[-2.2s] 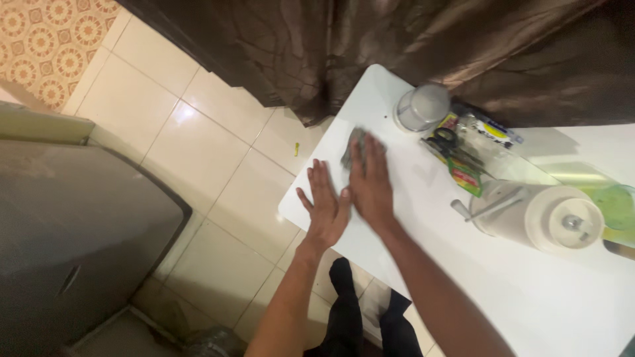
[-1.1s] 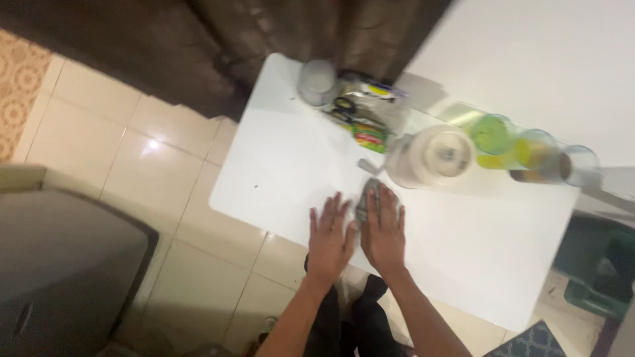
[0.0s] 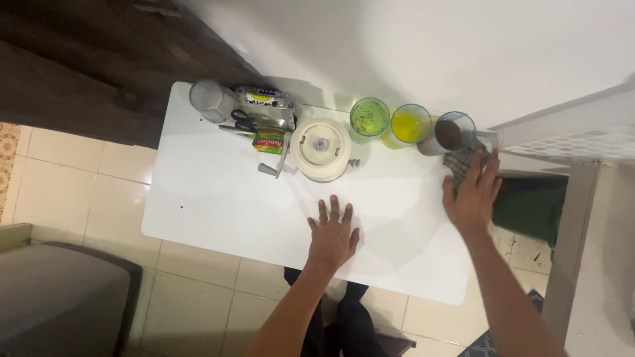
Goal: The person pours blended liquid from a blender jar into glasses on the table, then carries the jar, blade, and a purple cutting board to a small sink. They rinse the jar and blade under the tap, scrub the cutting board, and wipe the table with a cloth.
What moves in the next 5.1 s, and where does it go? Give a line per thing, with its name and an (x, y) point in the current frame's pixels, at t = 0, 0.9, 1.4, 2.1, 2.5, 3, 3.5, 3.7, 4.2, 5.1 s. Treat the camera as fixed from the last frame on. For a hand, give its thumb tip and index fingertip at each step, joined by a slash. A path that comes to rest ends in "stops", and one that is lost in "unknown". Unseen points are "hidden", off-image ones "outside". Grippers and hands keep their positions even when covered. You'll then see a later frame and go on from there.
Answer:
cream hand-crank blender base: (320, 150) (320, 150) (327, 153) (326, 160) (317, 195) (324, 178) stops
left hand: (355, 231)/(346, 206) (324, 209)/(314, 197) (334, 184)/(309, 120) (323, 198)/(331, 134) (313, 228)/(317, 167) (321, 210)/(311, 148) (291, 212)/(276, 175) (284, 199)/(278, 196) (291, 203)/(270, 170) (428, 347)/(427, 320)
right hand: (449, 180)/(477, 153) (353, 233)/(372, 208) (336, 207)/(363, 168) (338, 207)/(364, 166) (345, 208)/(362, 163) (342, 208)/(363, 168) (349, 208)/(365, 168) (347, 207)/(363, 166) (349, 209)/(366, 168) (431, 346)/(435, 321)

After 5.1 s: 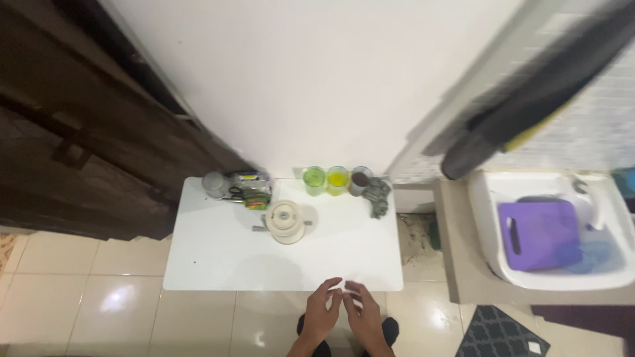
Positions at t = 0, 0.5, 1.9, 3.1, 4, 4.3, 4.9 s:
translucent blue plastic cup: (589, 258) (589, 258) (589, 258) (589, 258) (589, 258) (589, 258) (580, 273)
left hand: (339, 290)/(339, 278) (476, 306)/(476, 295) outside (476, 238)/(472, 233) (480, 242)/(478, 237) (496, 294)/(495, 291) (604, 295)/(586, 270)
right hand: (346, 294)/(348, 283) (478, 305)/(475, 290) outside (486, 240)/(484, 235) (510, 257)/(509, 254) (526, 304)/(524, 302) (605, 279)/(607, 265)

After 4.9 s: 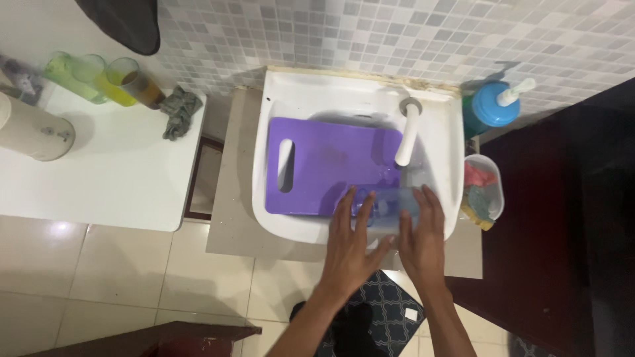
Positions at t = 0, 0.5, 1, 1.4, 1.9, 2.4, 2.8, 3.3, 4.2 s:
purple cutting board: (333, 168) (333, 168) (323, 165) (309, 202) (317, 198) (360, 197) (375, 189) (383, 194) (370, 207)
translucent blue plastic cup: (389, 206) (378, 199) (417, 212) (425, 204) (406, 198) hidden hidden hidden hidden
left hand: (392, 237)/(370, 197) (375, 193)/(363, 163) (296, 152)/(263, 133) (247, 157)/(243, 153) (280, 167)/(259, 160) (338, 172)/(323, 141) (400, 187)/(395, 151) (390, 174)/(388, 143) (373, 170)/(369, 141)
right hand: (405, 214)/(415, 194) (386, 215)/(405, 182) (416, 225)/(446, 202) (421, 213)/(449, 185) (401, 200)/(415, 165) (420, 178)/(429, 157) (412, 176)/(417, 155) (394, 190)/(405, 162) (390, 201)/(402, 167)

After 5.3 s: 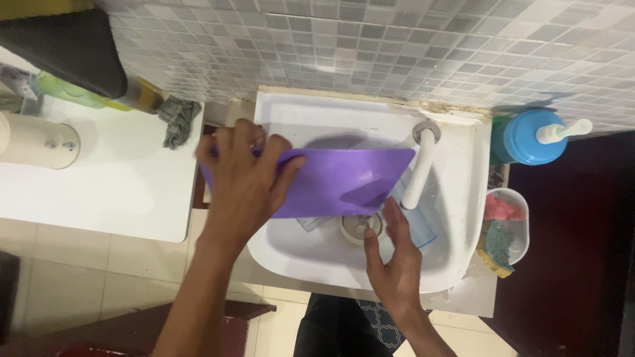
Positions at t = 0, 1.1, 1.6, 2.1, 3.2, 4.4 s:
purple cutting board: (313, 182) (337, 198) (371, 218) (406, 238) (329, 243) (374, 214)
left hand: (305, 161)/(285, 154) (374, 243)/(376, 200) (402, 232)/(397, 193) (381, 209)/(379, 175) (268, 208)/(261, 179) (275, 226)/(277, 215)
right hand: (371, 232)/(392, 201) (399, 225)/(396, 215) (434, 240)/(436, 234) (473, 269)/(472, 263) (401, 279)/(414, 242) (450, 250)/(456, 234)

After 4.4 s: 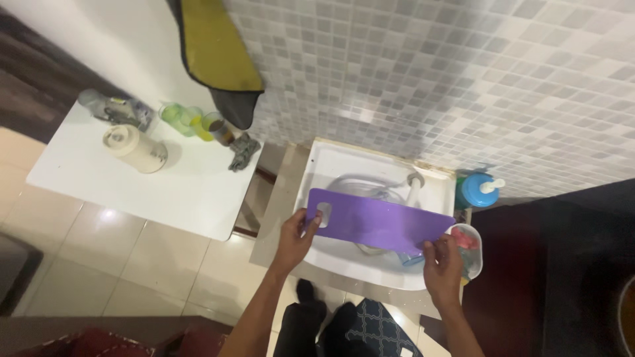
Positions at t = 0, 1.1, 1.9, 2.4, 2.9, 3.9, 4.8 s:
purple cutting board: (379, 223) (182, 193) (183, 186) (182, 193) stops
translucent blue plastic cup: (410, 257) (410, 257) (410, 257) (410, 257) (410, 257) (370, 266) (376, 258)
left hand: (320, 219)/(321, 213) (125, 189)/(123, 184) (134, 175)/(131, 170) (180, 170)/(182, 165) (299, 201)/(303, 195) (371, 233)/(352, 210) (378, 250)/(375, 218)
right hand: (424, 245)/(428, 236) (205, 194)/(212, 191) (206, 189)/(211, 187) (198, 174)/(202, 173) (310, 207)/(314, 203) (360, 255)/(387, 237) (390, 246)/(387, 242)

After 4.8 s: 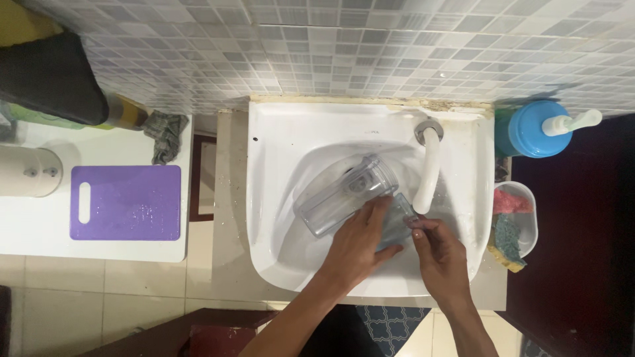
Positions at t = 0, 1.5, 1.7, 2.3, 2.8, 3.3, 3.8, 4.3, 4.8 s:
translucent blue plastic cup: (395, 222) (375, 234) (376, 232) (370, 228) (358, 226) (371, 228) (389, 215) (389, 218) (385, 219)
left hand: (399, 249)/(387, 200) (354, 217)/(367, 214) (337, 212)/(364, 212) (305, 219)/(330, 191) (341, 237)/(325, 197) (353, 244)/(341, 217) (371, 245)/(363, 212) stops
right hand: (416, 233)/(410, 227) (392, 242)/(386, 235) (388, 244)/(387, 240) (386, 231)/(388, 241) (388, 217)/(371, 226) (389, 228)/(385, 224) (407, 221)/(407, 214) (410, 221)/(411, 210) (413, 221)/(414, 210)

